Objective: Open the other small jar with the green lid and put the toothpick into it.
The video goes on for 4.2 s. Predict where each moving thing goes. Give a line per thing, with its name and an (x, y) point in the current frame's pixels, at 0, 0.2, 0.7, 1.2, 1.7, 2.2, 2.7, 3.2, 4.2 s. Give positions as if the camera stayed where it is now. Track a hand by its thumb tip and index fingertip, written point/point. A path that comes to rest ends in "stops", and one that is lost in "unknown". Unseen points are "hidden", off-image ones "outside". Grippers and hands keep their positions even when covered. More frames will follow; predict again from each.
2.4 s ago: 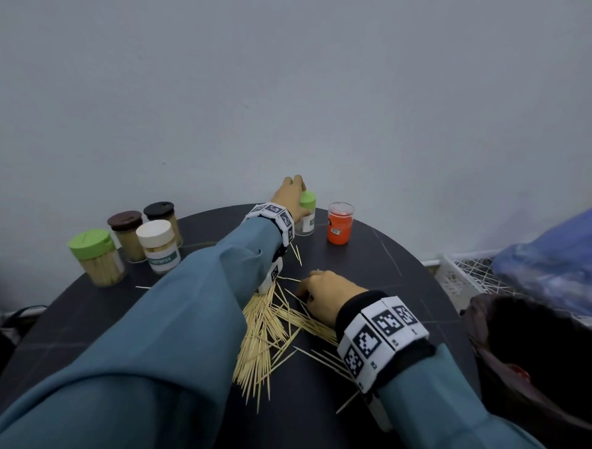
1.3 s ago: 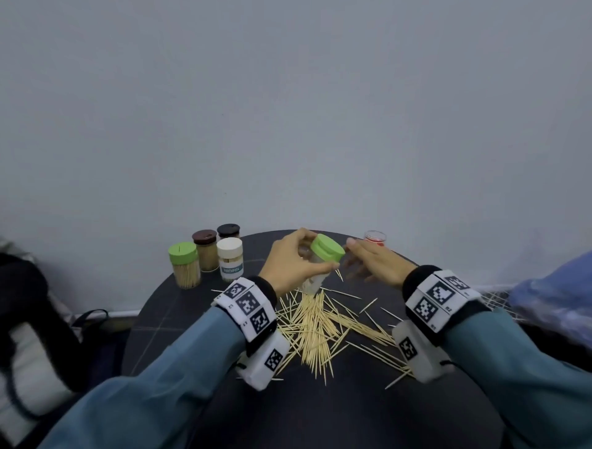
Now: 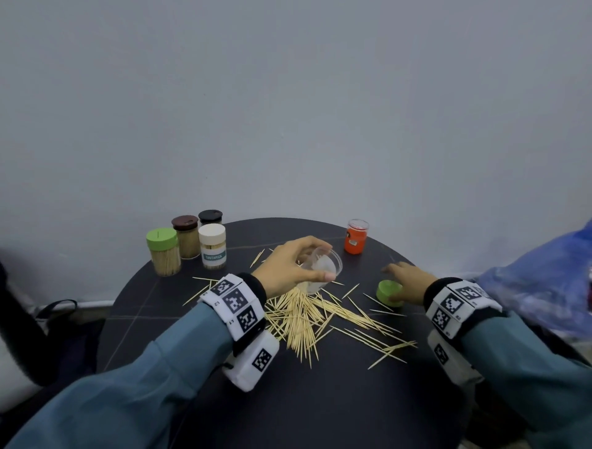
small clear plastic jar: (320, 271) (321, 271) (321, 273) (317, 272) (300, 259) (297, 258) (292, 257) (291, 280) (292, 263)
bunch of toothpicks: hidden hidden hidden hidden hidden (320, 301) (331, 284) (328, 227) (290, 262)
left hand: (335, 274)/(332, 246) (334, 272)/(331, 246) (334, 276)/(332, 248) (332, 275)/(328, 248) (314, 259)/(309, 235) (311, 259)/(305, 234) (308, 257)/(301, 233) (309, 270)/(302, 253) (311, 252)/(301, 240)
right hand: (385, 294)/(380, 269) (367, 313)/(366, 282) (380, 345)/(382, 301) (359, 321)/(357, 305) (318, 303)/(322, 288) (313, 293)/(315, 289) (324, 278)/(322, 290) (328, 213)/(322, 214) (318, 222)/(309, 222)

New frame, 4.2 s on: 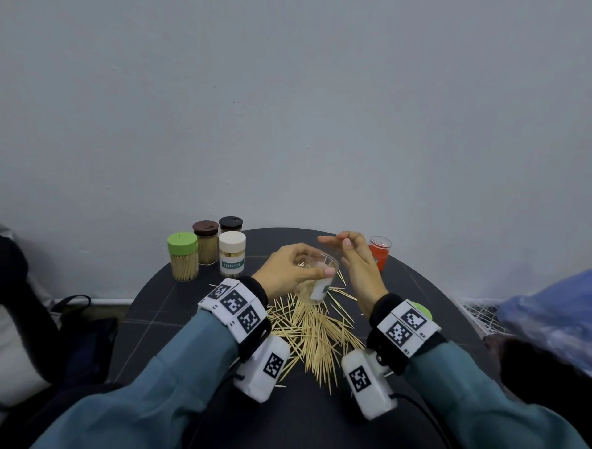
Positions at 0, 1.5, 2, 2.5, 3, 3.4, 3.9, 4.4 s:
small clear plastic jar: (315, 280) (300, 270) (300, 274) (310, 290) (311, 285) (311, 285) (307, 280) (307, 281)
bunch of toothpicks: hidden (324, 323) (343, 297) (346, 225) (328, 253) (317, 273) (310, 272) hidden
left hand: (336, 269)/(325, 255) (317, 263)/(306, 244) (319, 267)/(308, 247) (328, 289)/(321, 263) (328, 282)/(320, 254) (329, 278)/(324, 256) (328, 273)/(319, 255) (326, 273)/(316, 256)
right hand: (345, 238)/(335, 238) (324, 317)/(323, 316) (337, 284)/(332, 281) (347, 212)/(340, 209) (331, 238)/(321, 232) (333, 240)/(318, 248) (324, 258)/(312, 246) (329, 261)/(318, 243)

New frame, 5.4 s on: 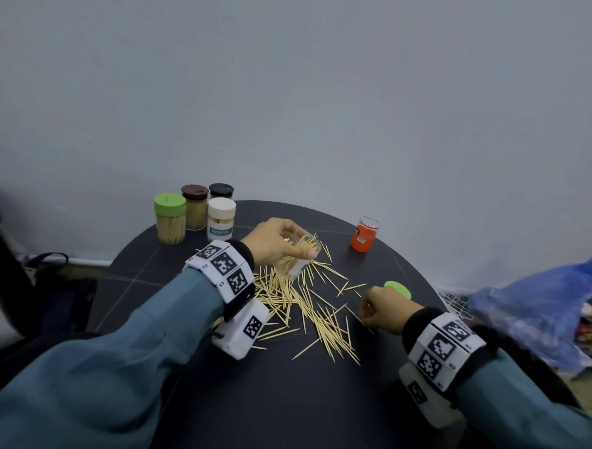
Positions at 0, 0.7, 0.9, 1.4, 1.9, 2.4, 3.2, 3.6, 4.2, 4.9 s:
small clear plastic jar: (296, 256) (295, 259) (295, 259) (294, 261) (293, 260) (301, 258) (310, 273) (303, 265) (305, 265) (280, 227)
bunch of toothpicks: (329, 331) (325, 322) (312, 310) (320, 302) (340, 257) (317, 236) hidden hidden hidden hidden
left hand: (317, 252)/(308, 232) (317, 254)/(308, 234) (317, 255)/(309, 235) (313, 258)/(304, 238) (313, 256)/(304, 236) (319, 250)/(313, 235) (330, 269)/(328, 245) (324, 261)/(319, 241) (324, 259)/(319, 238) (297, 217)/(286, 206)
right hand: (362, 317)/(360, 316) (324, 316)/(327, 304) (324, 315)/(322, 298) (326, 307)/(324, 292) (333, 249)/(329, 249) (323, 217)/(310, 218) (322, 236)/(307, 236) (346, 263)/(344, 259) (374, 331)/(377, 330) (274, 260)/(294, 269)

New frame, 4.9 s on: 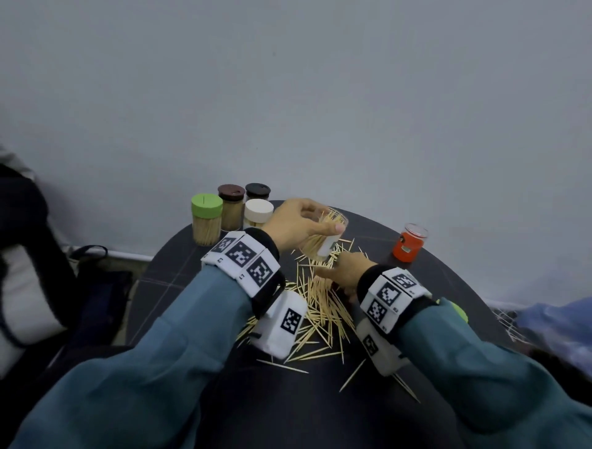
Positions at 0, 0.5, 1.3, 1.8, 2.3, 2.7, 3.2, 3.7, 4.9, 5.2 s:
small clear plastic jar: (323, 235) (323, 237) (322, 237) (319, 239) (319, 239) (317, 230) (321, 241) (319, 240) (301, 227) (300, 225)
bunch of toothpicks: hidden (311, 272) (350, 268) (366, 202) (343, 193) (335, 193) (329, 226) (325, 228) hidden hidden
left hand: (343, 226)/(329, 211) (346, 228)/(331, 213) (345, 228)/(329, 212) (341, 232)/(328, 212) (345, 226)/(331, 211) (343, 216)/(332, 201) (343, 229)/(335, 203) (339, 231)/(328, 211) (325, 242)/(314, 212) (323, 237)/(311, 207)
right hand: (313, 268)/(334, 279) (307, 290)/(314, 284) (336, 256)/(337, 258) (366, 185)/(364, 181) (344, 178)/(341, 177) (328, 186)/(317, 190) (335, 201)/(324, 211) (338, 199)/(326, 211) (315, 229)/(333, 217) (316, 218)/(322, 209)

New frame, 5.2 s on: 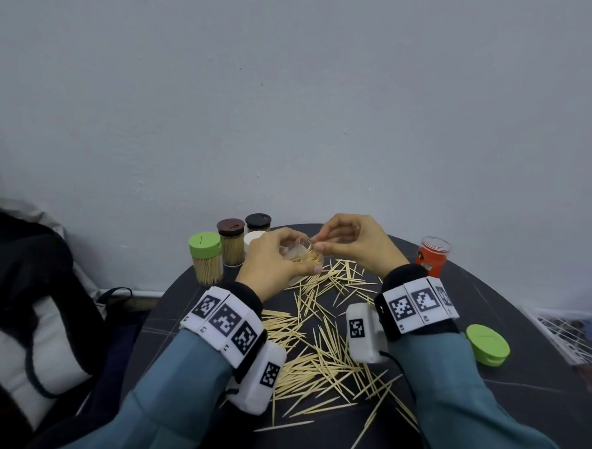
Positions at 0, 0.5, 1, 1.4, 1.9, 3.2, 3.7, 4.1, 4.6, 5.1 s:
small clear plastic jar: (298, 256) (300, 258) (292, 255) (262, 235) (251, 219) (270, 239) (270, 238) (273, 241) (288, 262) (305, 280)
bunch of toothpicks: hidden hidden hidden hidden hidden (346, 318) (336, 310) (336, 300) (351, 262) (326, 241)
left hand: (323, 267)/(309, 235) (324, 270)/(309, 240) (315, 261)/(299, 232) (284, 228)/(265, 208) (267, 208)/(250, 190) (293, 232)/(275, 213) (291, 230)/(273, 212) (293, 232)/(276, 212) (310, 259)/(298, 236) (329, 267)/(317, 250)
right hand: (313, 247)/(318, 238) (313, 248)/(314, 244) (306, 246)/(307, 239) (306, 258)/(300, 255) (290, 265)/(281, 261) (345, 319)/(338, 308) (339, 302)/(335, 294) (340, 296)/(338, 287) (342, 262)/(337, 258) (328, 227)/(324, 221)

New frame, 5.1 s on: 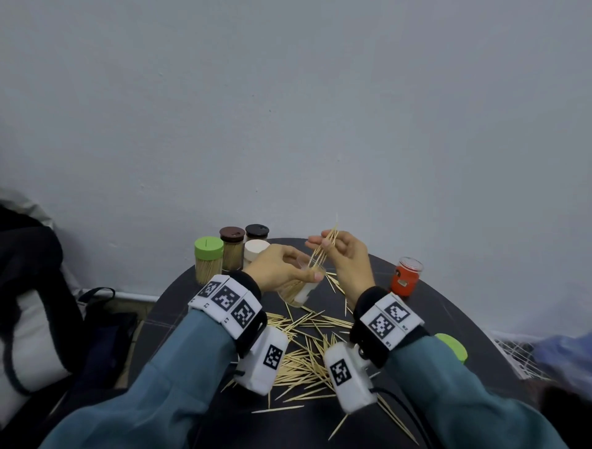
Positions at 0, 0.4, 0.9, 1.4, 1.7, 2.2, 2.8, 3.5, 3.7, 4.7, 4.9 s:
small clear plastic jar: (301, 285) (301, 285) (300, 283) (297, 278) (295, 277) (262, 259) (231, 258) (219, 254) (216, 254) (282, 292) (282, 293)
bunch of toothpicks: (322, 252) (312, 270) (309, 273) hidden hidden hidden hidden hidden hidden hidden hidden
bunch of toothpicks: hidden hidden hidden hidden hidden (272, 334) (251, 336) (261, 322) (263, 321) (339, 227) (314, 245)
left hand: (323, 274)/(312, 260) (324, 274)/(315, 258) (323, 273)/(313, 257) (318, 266)/(309, 250) (316, 265)/(307, 251) (282, 246)/(273, 232) (251, 243)/(243, 229) (241, 239)/(230, 224) (237, 240)/(228, 225) (300, 291)/(299, 268) (299, 292)/(299, 266)
right hand: (324, 240)/(321, 234) (333, 242)/(322, 244) (333, 237)/(320, 249) (341, 238)/(328, 234) (319, 255)/(309, 237) (289, 295)/(288, 270) (250, 355)/(254, 309) (271, 321)/(267, 308) (273, 322)/(268, 312) (339, 210)/(333, 207) (316, 223)/(307, 221)

